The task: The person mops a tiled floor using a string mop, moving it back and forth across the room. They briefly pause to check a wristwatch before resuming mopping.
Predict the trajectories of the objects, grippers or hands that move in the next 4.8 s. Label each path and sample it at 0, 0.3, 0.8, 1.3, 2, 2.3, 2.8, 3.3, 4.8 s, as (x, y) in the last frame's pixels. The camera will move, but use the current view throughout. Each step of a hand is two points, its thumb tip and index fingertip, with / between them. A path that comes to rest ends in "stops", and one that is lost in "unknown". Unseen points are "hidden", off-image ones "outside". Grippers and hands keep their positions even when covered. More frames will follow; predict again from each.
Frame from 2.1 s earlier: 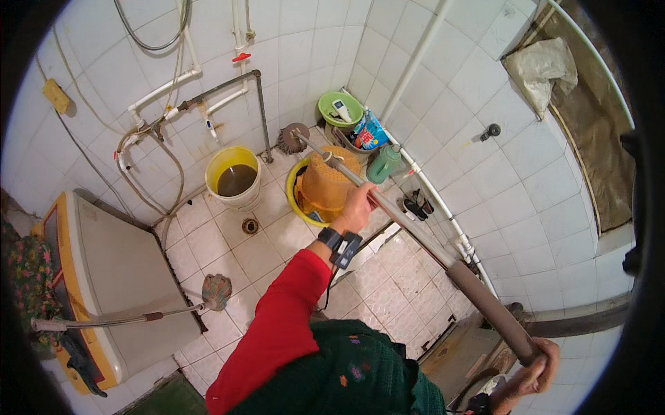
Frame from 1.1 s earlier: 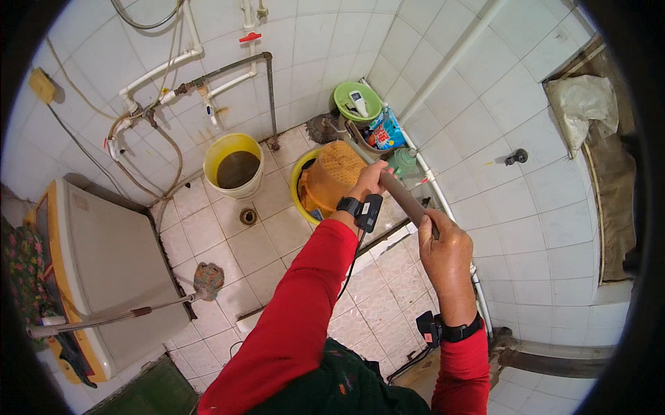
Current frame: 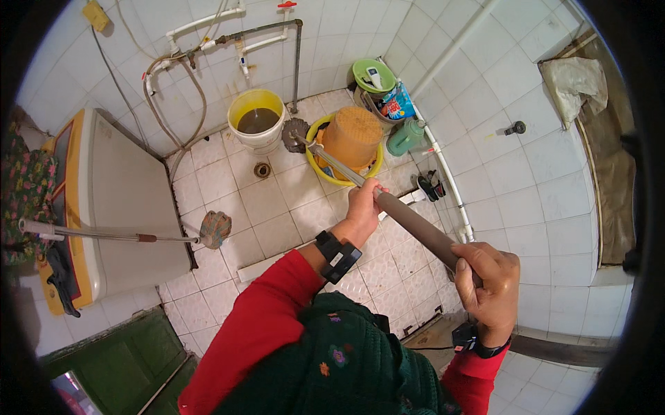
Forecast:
string mop with metal pole and brown foam grip: (348, 173) (363, 237) (352, 274) (287, 231) (310, 217) (362, 272) (417, 289) (440, 256) (349, 329)
left hand: (378, 180)/(377, 187) (396, 240)/(397, 249) (379, 267)/(379, 269) (316, 233)/(316, 237) (298, 198)/(295, 204) (343, 247)/(344, 252) (405, 268)/(403, 270) (433, 244)/(430, 245) (340, 287)/(338, 290)
right hand: (467, 262)/(463, 252) (485, 343)/(486, 334) (509, 377)/(507, 373) (427, 332)/(424, 326) (438, 306)/(435, 294) (506, 375)/(503, 373) outside (483, 365)/(488, 362) outside/(486, 409)

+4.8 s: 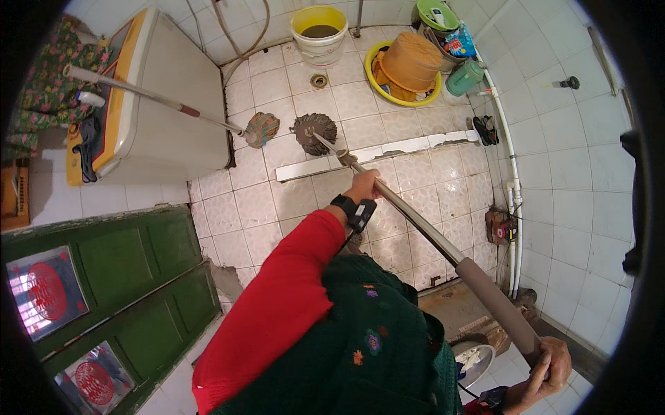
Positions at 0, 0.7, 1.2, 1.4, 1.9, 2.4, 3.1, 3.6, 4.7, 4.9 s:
string mop with metal pole and brown foam grip: (389, 194) (240, 214) (200, 227) (184, 227) (252, 266) (304, 248) (197, 294) (264, 318) (470, 319) (471, 305)
left hand: (383, 175)/(380, 179) (285, 185)/(287, 187) (235, 200)/(239, 200) (215, 201)/(221, 203) (268, 234)/(273, 235) (315, 215)/(317, 218) (220, 260)/(228, 260) (269, 277)/(271, 283) (450, 272)/(446, 278) (445, 276)/(442, 275)

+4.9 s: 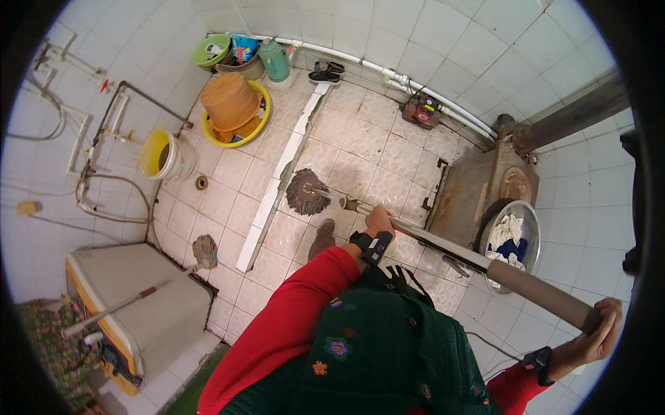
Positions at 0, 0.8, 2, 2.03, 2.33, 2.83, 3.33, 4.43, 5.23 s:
string mop with metal pole and brown foam grip: (403, 226) (387, 163) (365, 255) (368, 246) (375, 166) (385, 192) (360, 316) (366, 198) (409, 231)
left hand: (390, 214)/(386, 216) (388, 153)/(389, 155) (370, 234)/(370, 237) (371, 225)/(372, 228) (375, 166)/(375, 167) (386, 178)/(385, 181) (374, 294)/(369, 298) (370, 176)/(369, 181) (417, 225)/(413, 227)
right hand: (611, 314)/(600, 319) (461, 296)/(465, 281) (391, 408)/(399, 406) (390, 398)/(400, 395) (390, 295)/(408, 283) (377, 333)/(398, 327) outside (384, 326)/(388, 322) (361, 361)/(377, 362)

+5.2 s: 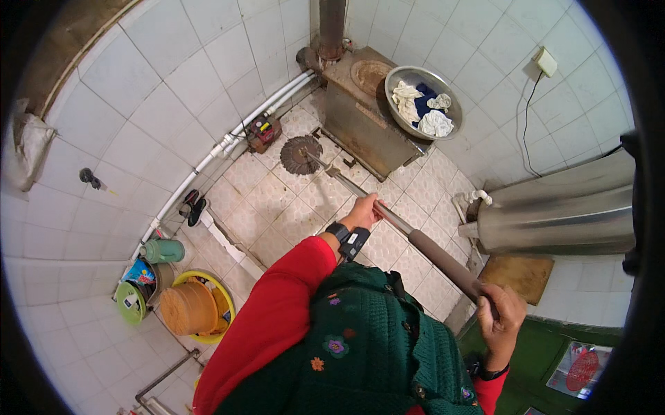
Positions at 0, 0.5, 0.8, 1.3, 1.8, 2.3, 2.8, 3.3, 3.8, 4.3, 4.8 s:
string mop with metal pole and brown foam grip: (387, 214) (383, 206) (359, 167) (330, 113) (328, 110) (353, 130) (379, 176) (365, 154) (377, 187) (392, 202) (383, 171)
left hand: (375, 194)/(376, 198) (368, 186)/(369, 190) (355, 160)/(354, 164) (340, 118)/(341, 122) (339, 121)/(334, 124) (358, 131)/(354, 134) (377, 156)/(374, 158) (366, 141)/(364, 143) (371, 168)/(371, 173) (381, 187)/(380, 189) (370, 168)/(369, 168)
right hand: (483, 299)/(489, 289) (481, 288)/(481, 281) (452, 233)/(449, 220) (363, 132)/(361, 118) (378, 143)/(379, 133) (496, 279)/(494, 268) (501, 364)/(502, 354) (463, 320)/(457, 313) (500, 333)/(494, 329) (509, 338)/(505, 333) (497, 273)/(490, 270)

